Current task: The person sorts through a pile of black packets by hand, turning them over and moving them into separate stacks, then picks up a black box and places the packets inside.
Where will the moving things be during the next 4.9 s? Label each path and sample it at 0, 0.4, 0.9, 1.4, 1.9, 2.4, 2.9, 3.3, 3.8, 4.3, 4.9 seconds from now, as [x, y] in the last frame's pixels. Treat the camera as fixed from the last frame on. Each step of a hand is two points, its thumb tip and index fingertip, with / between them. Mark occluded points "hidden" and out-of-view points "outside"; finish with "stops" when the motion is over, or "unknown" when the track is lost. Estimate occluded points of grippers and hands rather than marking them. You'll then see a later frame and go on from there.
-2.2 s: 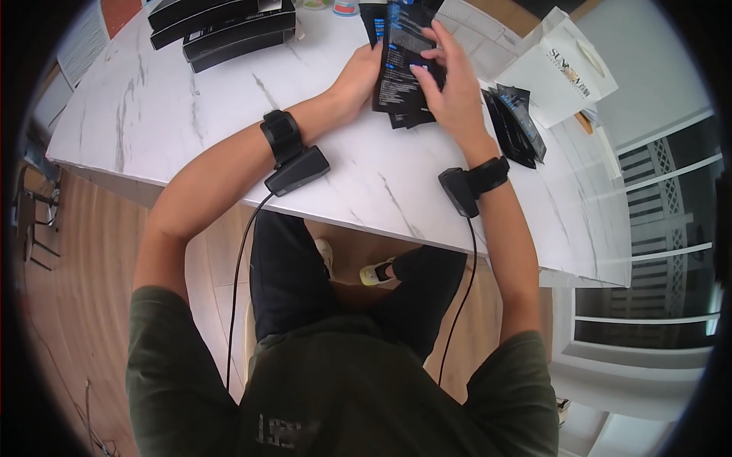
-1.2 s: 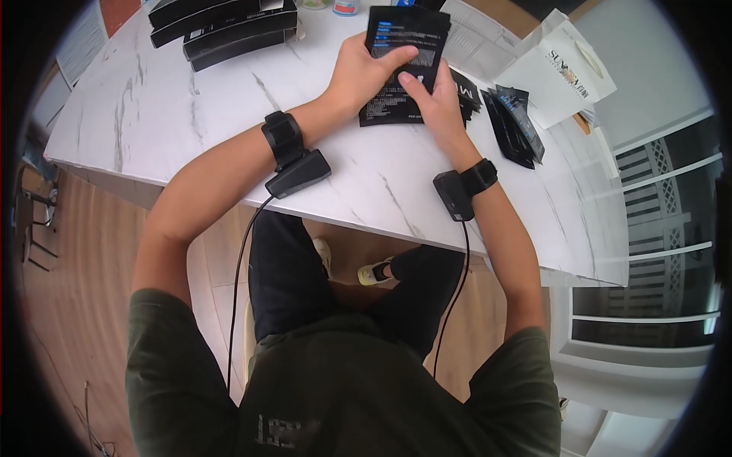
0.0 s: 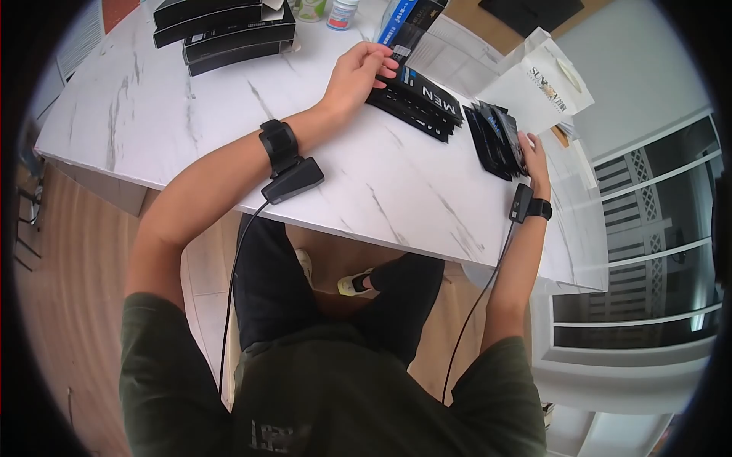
thick stack of black packets: [417, 103] [417, 103] [417, 103] [417, 103] [417, 103] [406, 100] [406, 98] [406, 92] [401, 90] [418, 88] [452, 97]
left hand: [380, 52]/[392, 55] [383, 57]/[394, 58] [380, 58]/[391, 57] [379, 56]/[389, 55] [364, 56]/[367, 48] [372, 62]/[376, 56] [366, 60]/[370, 54] [364, 60]/[367, 53] [358, 53]/[356, 50] [379, 64]/[379, 62] [404, 99]/[411, 79]
right hand: [520, 133]/[527, 133] [495, 140]/[522, 130] [504, 138]/[528, 134] [509, 143]/[527, 136] [438, 109]/[456, 82] [424, 110]/[437, 93] [415, 132]/[433, 91] [428, 117]/[435, 93] [434, 113]/[430, 97] [429, 115]/[430, 96] [446, 96]/[459, 88]

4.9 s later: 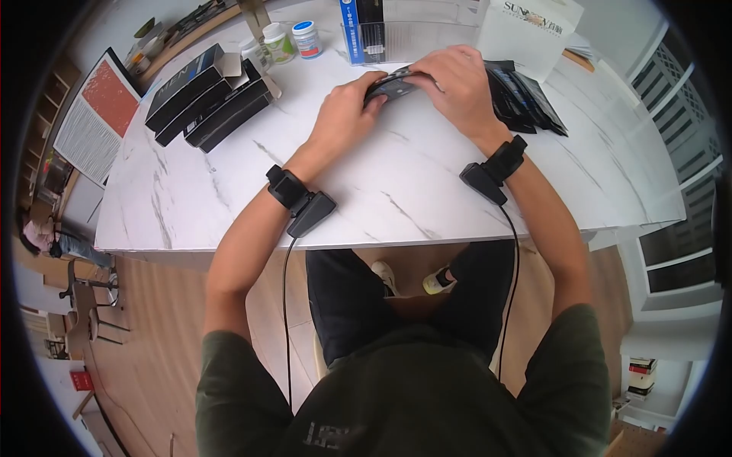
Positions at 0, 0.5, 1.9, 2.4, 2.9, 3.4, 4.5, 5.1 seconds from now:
thick stack of black packets: [391, 86] [389, 48] [384, 71] [384, 69] [389, 64] [395, 69] [393, 118] [392, 76]
left hand: [383, 99]/[381, 77] [380, 81]/[376, 70] [388, 95]/[377, 68] [390, 96]/[376, 73] [393, 95]/[381, 73] [390, 105]/[380, 80] [393, 143]/[399, 130] [397, 110]/[400, 113]
right hand: [415, 78]/[420, 65] [398, 84]/[419, 50] [398, 97]/[410, 64] [401, 94]/[411, 67] [402, 92]/[411, 64] [401, 97]/[410, 68] [401, 129]/[405, 103] [400, 100]/[409, 83]

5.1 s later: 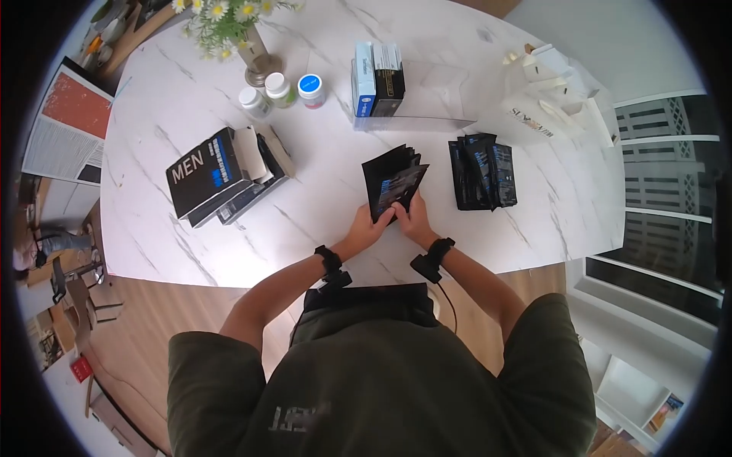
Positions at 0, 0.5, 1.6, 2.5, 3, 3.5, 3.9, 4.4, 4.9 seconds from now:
thick stack of black packets: [393, 183] [388, 190] [374, 175] [352, 163] [342, 187] [362, 178] [335, 183] [361, 173] [365, 181]
black packet: hidden hidden [454, 197] [464, 215] [528, 235] [528, 235] hidden hidden hidden
black packet: hidden hidden hidden hidden [376, 196] [426, 193] [431, 186] [459, 188] [459, 188]
black packet: hidden hidden hidden hidden hidden hidden [444, 236] [507, 244] [491, 231]
left hand: [392, 210]/[393, 203] [382, 214]/[386, 207] [385, 203]/[386, 195] [370, 197]/[370, 184] [349, 211]/[341, 196] [383, 211]/[375, 191] [336, 207]/[329, 189] [372, 208]/[368, 188] [381, 209]/[377, 194]
right hand: [395, 202]/[404, 180] [389, 210]/[399, 193] [406, 203]/[403, 198] [414, 205]/[410, 210] [439, 209]/[447, 198] [421, 211]/[421, 197] [436, 204]/[438, 201] [415, 209]/[414, 196] [425, 202]/[428, 204]

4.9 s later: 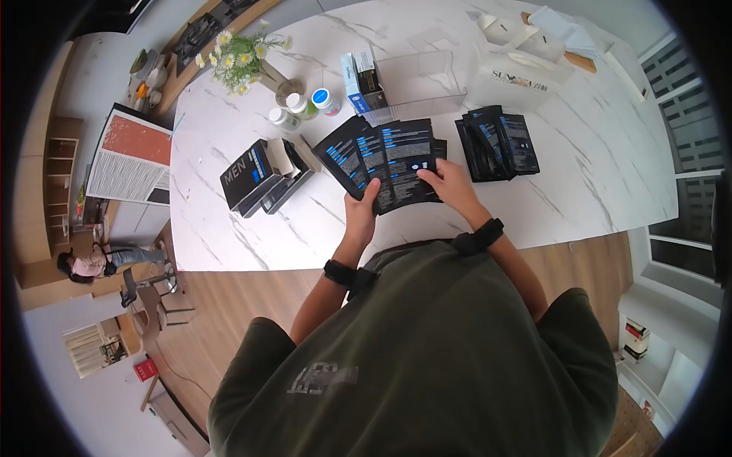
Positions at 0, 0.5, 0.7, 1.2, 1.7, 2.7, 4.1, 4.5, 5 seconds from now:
thick stack of black packets: [360, 160] [351, 163] [357, 151] [346, 161] [348, 156] [342, 153] [359, 155] [363, 155] [351, 160]
black packet: [409, 160] [435, 161] [435, 161] hidden hidden hidden hidden hidden hidden
black packet: hidden [377, 167] [402, 172] [433, 168] hidden hidden hidden hidden hidden
black packet: hidden hidden hidden hidden hidden hidden [377, 157] [406, 173] [434, 172]
left hand: [375, 181]/[375, 171] [365, 183]/[362, 173] [382, 182]/[381, 172] [364, 182]/[359, 170] [357, 176]/[359, 165] [355, 173]/[351, 162] [360, 175]/[363, 166] [384, 180]/[384, 173] [357, 177]/[357, 169]
right hand: [420, 172]/[428, 175] [434, 174]/[445, 170] [406, 187]/[412, 179] [438, 171]/[453, 161] [428, 177]/[436, 184] [443, 182]/[460, 186] [439, 177]/[447, 187] [433, 170]/[443, 183] [442, 181]/[456, 184]

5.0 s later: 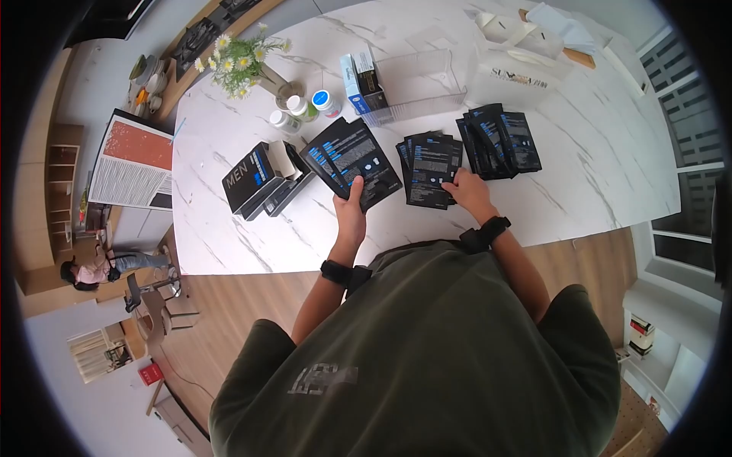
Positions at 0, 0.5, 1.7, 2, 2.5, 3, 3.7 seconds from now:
thick stack of black packets: [352, 161] [362, 155] [349, 165] [369, 159] [346, 163] [355, 161] [352, 162]
black packet: [436, 171] [447, 155] hidden hidden hidden hidden hidden
black packet: hidden hidden [431, 171] [439, 157] hidden hidden hidden
black packet: hidden hidden [364, 166] [397, 174] [426, 175] hidden hidden
black packet: hidden hidden hidden hidden [363, 164] [418, 157] hidden
black packet: hidden hidden hidden hidden hidden [367, 159] [414, 156]
left hand: [359, 178]/[358, 170] [377, 179]/[383, 174] [361, 183]/[361, 175] [383, 182]/[388, 176] [348, 180]/[352, 177] [356, 178]/[365, 173] [356, 177]/[365, 173]
right hand: [444, 180]/[458, 183] [417, 186]/[421, 190] [436, 179]/[457, 184] [409, 188]/[418, 187] [436, 180]/[454, 186] [425, 177]/[438, 178] [415, 180]/[429, 184]

